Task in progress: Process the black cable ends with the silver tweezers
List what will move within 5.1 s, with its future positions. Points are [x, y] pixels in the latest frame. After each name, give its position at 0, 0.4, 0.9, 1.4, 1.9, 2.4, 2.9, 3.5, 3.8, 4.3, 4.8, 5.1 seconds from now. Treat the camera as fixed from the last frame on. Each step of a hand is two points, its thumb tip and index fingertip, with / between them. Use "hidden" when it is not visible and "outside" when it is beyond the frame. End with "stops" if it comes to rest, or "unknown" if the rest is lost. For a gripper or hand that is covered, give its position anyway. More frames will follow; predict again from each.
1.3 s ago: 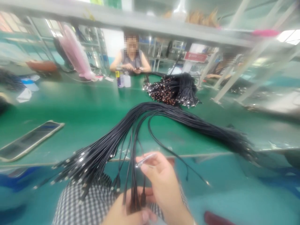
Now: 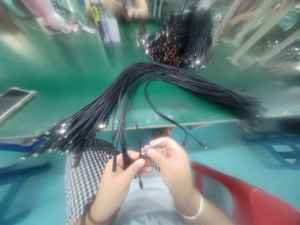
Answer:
silver tweezers: [154, 147] [155, 151] [155, 152] [157, 153] [156, 152] [152, 159] [155, 152] [142, 146] [144, 136] [154, 143] [154, 149] [156, 149]
small bunch of black cables: [122, 131] [122, 131] [127, 132] [118, 133] [119, 133] [120, 135] [124, 136] [132, 130] [130, 132] [121, 135] stops
left hand: [145, 157]/[142, 157] [148, 161]/[142, 167] [146, 164]/[146, 169] [150, 158]/[141, 165] [147, 159]/[139, 164] [140, 158]/[137, 168] [144, 161]/[145, 170] [151, 180]/[158, 156] [155, 167]/[157, 169] [147, 161]/[141, 161] stops
right hand: [145, 149]/[151, 145] [149, 158]/[157, 149] [150, 160]/[155, 149] [147, 159]/[157, 151] [149, 157]/[157, 149] [142, 169]/[152, 156] [148, 160]/[154, 150] [138, 153]/[141, 147] [141, 139]/[144, 135] [147, 148]/[152, 142] [147, 153]/[153, 148] [150, 150]/[156, 148]

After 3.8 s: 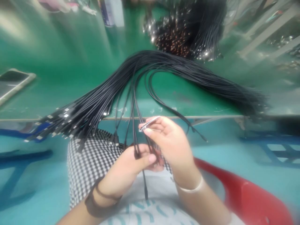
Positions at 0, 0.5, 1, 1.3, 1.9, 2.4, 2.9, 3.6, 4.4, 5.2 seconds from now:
silver tweezers: [149, 124] [159, 131] [159, 137] [161, 137] [182, 124] [153, 139] [156, 136] [158, 136] [158, 139] [162, 136]
small bunch of black cables: [135, 120] [125, 123] [125, 123] [125, 123] [134, 125] [140, 122] [136, 123] [128, 123] [125, 124] [127, 125]
left hand: [158, 155]/[160, 156] [151, 149]/[144, 149] [150, 149]/[147, 150] [151, 149]/[146, 150] [154, 155]/[154, 151] [152, 160]/[156, 149] [154, 156]/[157, 152] [147, 148]/[151, 149] [151, 151]/[142, 156] [153, 150]/[143, 153]
right hand: [146, 127]/[149, 123] [153, 136]/[158, 130] [152, 140]/[158, 135] [155, 138]/[161, 136] [175, 128]/[178, 123] [147, 146]/[150, 139] [149, 142]/[153, 136] [151, 140]/[156, 135] [151, 142]/[157, 138] [155, 141]/[161, 136]

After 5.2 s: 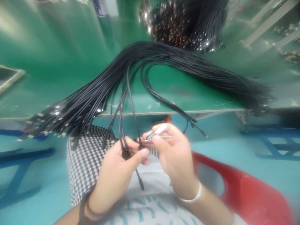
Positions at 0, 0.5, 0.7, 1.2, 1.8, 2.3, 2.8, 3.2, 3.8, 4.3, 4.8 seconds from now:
silver tweezers: [157, 133] [146, 142] [142, 146] [152, 118] [153, 137] [152, 137] [154, 137] [152, 139] [153, 140] [153, 144] [152, 150]
small bunch of black cables: [121, 121] [132, 121] [133, 120] [136, 123] [118, 120] [117, 121] [117, 122] [119, 122] [121, 123] stops
left hand: [149, 147]/[138, 150] [149, 152]/[154, 143] [152, 156]/[157, 157] [159, 162]/[159, 166] [145, 147]/[143, 151] [144, 147]/[143, 152] [145, 149]/[138, 151] [143, 150]/[142, 150] [143, 150]/[144, 148] [138, 151]/[144, 160] [135, 150]/[141, 162]

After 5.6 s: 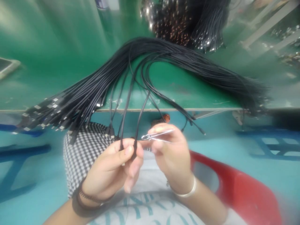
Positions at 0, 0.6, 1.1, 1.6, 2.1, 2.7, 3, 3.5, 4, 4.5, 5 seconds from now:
silver tweezers: [156, 135] [201, 114] [152, 129] [158, 133] [155, 133] [155, 135] [158, 134] [158, 136] [159, 137] [165, 133] [160, 138]
small bunch of black cables: [124, 119] [138, 118] [146, 114] [133, 113] [138, 113] [138, 113] [137, 113] [139, 113] [140, 113] [147, 113] [136, 111]
left hand: [136, 145]/[142, 155] [148, 160]/[154, 146] [146, 153]/[144, 154] [143, 149]/[148, 146] [141, 148]/[147, 146] [141, 149]/[146, 143] [144, 150]/[147, 153] [144, 151]/[149, 155] [145, 152]/[148, 154] [148, 152]/[152, 156] [149, 149]/[135, 157]
right hand: [149, 141]/[157, 132] [189, 116]/[191, 115] [145, 138]/[150, 130] [149, 142]/[154, 131] [145, 143]/[151, 134] [145, 143]/[149, 135] [148, 141]/[154, 133] [147, 145]/[153, 136] [148, 143]/[152, 139] [156, 137]/[161, 132] [149, 148]/[154, 140]

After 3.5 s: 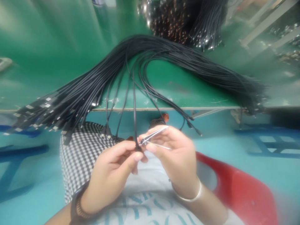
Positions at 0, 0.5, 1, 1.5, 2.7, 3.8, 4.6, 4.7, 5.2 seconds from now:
silver tweezers: [153, 136] [154, 137] [160, 133] [155, 138] [186, 119] [136, 120] [145, 103] [151, 105] [151, 112]
small bunch of black cables: [135, 112] [136, 113] [143, 113] [132, 110] [150, 96] hidden hidden hidden hidden
left hand: [140, 151]/[145, 155] [141, 152]/[144, 155] [144, 152]/[149, 157] [145, 149]/[131, 158] [133, 142]/[126, 140] [143, 133]/[141, 135] [142, 125]/[142, 130] [142, 124]/[141, 129] [145, 124]/[142, 129]
right hand: [143, 145]/[149, 136] [144, 143]/[148, 139] [151, 137]/[157, 132] [143, 149]/[149, 140] [184, 126]/[185, 125] [135, 126]/[134, 116] [142, 110]/[143, 101] [144, 112]/[148, 103] [146, 116]/[150, 111]

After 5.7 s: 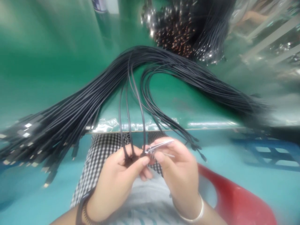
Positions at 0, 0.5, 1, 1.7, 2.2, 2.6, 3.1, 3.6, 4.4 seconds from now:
silver tweezers: [159, 147] [162, 152] [157, 158] [164, 145] [156, 148] [156, 144] [158, 145] [158, 152] [154, 146]
left hand: [149, 155]/[144, 161] [145, 157]/[147, 166] [141, 158]/[144, 171] [147, 161]/[146, 167] [151, 157]/[137, 159] [145, 154]/[143, 160] [146, 155]/[144, 160] [151, 156]/[149, 163] [145, 158]/[143, 162]
right hand: [150, 150]/[155, 146] [154, 161]/[159, 148] [147, 165]/[154, 154] [154, 152]/[160, 143] [152, 160]/[154, 146] [151, 148]/[155, 141] [151, 151]/[155, 145] [150, 158]/[153, 149] [148, 152]/[154, 144]

